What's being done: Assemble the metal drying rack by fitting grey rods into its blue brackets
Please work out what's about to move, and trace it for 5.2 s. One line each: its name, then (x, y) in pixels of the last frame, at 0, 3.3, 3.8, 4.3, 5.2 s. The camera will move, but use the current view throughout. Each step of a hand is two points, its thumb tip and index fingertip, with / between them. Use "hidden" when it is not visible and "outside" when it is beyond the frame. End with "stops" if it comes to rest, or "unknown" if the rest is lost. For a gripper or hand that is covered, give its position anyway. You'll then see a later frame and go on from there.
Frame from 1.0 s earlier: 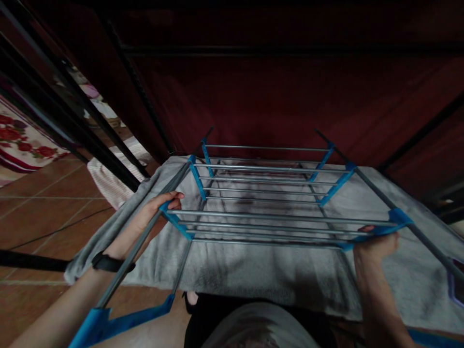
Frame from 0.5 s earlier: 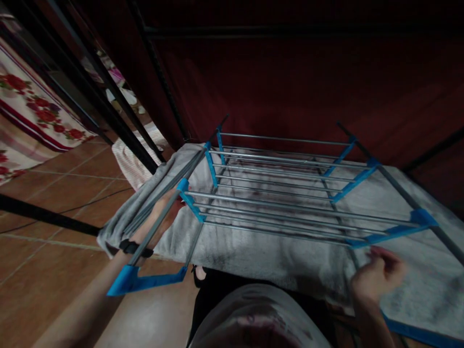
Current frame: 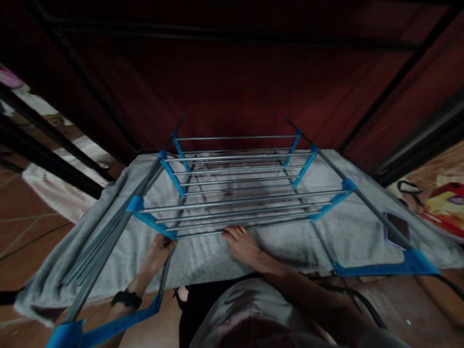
grey metal drying rack with blue brackets: (238, 189) (245, 195) (245, 196) (244, 194) (243, 192)
right hand: (231, 243)/(222, 236) (218, 236)/(220, 231) (221, 235)/(222, 233) (221, 235)/(221, 232) (229, 233)/(231, 233)

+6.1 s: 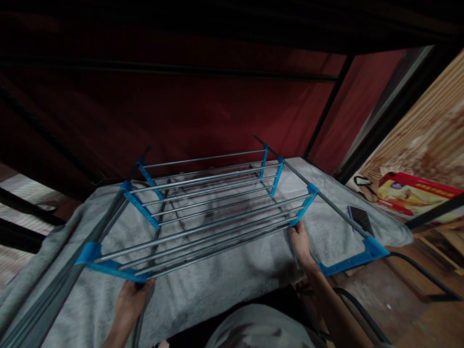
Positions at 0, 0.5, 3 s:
grey metal drying rack with blue brackets: (223, 211) (219, 210) (222, 200)
left hand: (153, 276)/(150, 276) (147, 275)/(145, 272) (156, 258)/(154, 254)
right hand: (293, 228)/(293, 219) (295, 225)/(293, 220) (286, 211)/(287, 213)

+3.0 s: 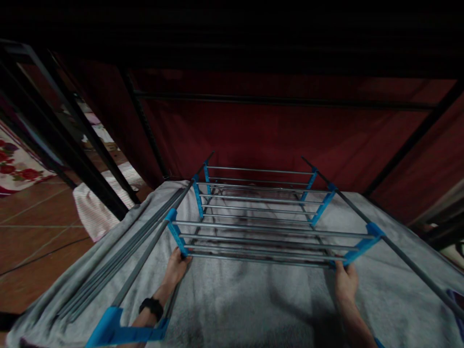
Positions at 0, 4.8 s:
left hand: (191, 257)/(191, 252) (250, 337)/(258, 329)
right hand: (337, 259)/(337, 261) (316, 312)/(310, 313)

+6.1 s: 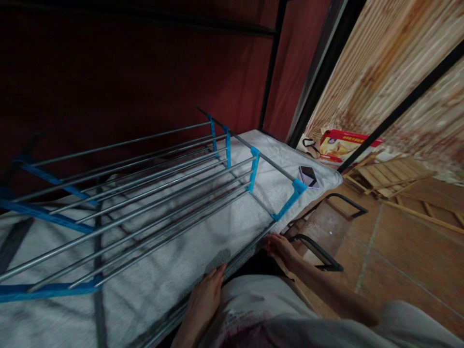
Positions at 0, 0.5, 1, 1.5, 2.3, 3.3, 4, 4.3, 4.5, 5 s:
grey metal rod: (218, 276) (218, 274) (219, 274) (218, 275) (222, 278) (217, 284) stops
left hand: (219, 278)/(226, 265) (219, 278)/(226, 263) (220, 277)/(228, 263) (222, 277)/(231, 264) (220, 283)/(223, 270) outside outside outside stops
right hand: (266, 237)/(268, 242) (281, 227)/(279, 219) (281, 228)/(276, 220) (281, 228)/(276, 222) unknown

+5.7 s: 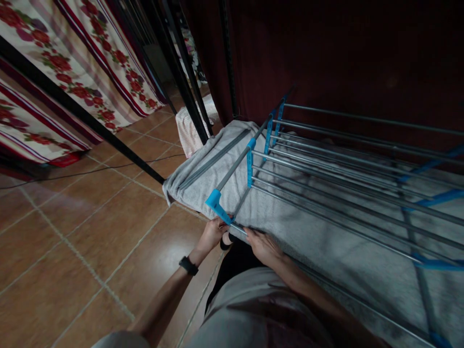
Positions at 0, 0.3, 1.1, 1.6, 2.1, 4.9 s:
grey metal rod: (306, 271) (304, 272) (300, 263) stops
right hand: (249, 239)/(243, 230) (248, 239)/(242, 231) (254, 189)/(251, 185) stops

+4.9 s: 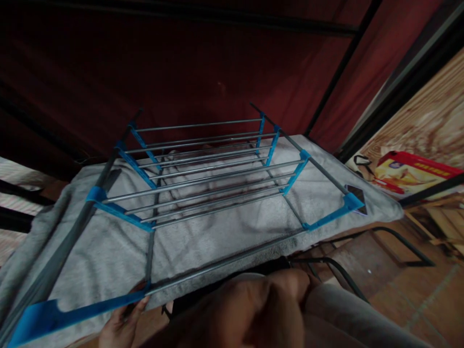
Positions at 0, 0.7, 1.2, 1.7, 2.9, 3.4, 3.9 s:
grey metal rod: hidden (72, 244) (72, 244) (73, 238) outside (233, 264) (242, 241)

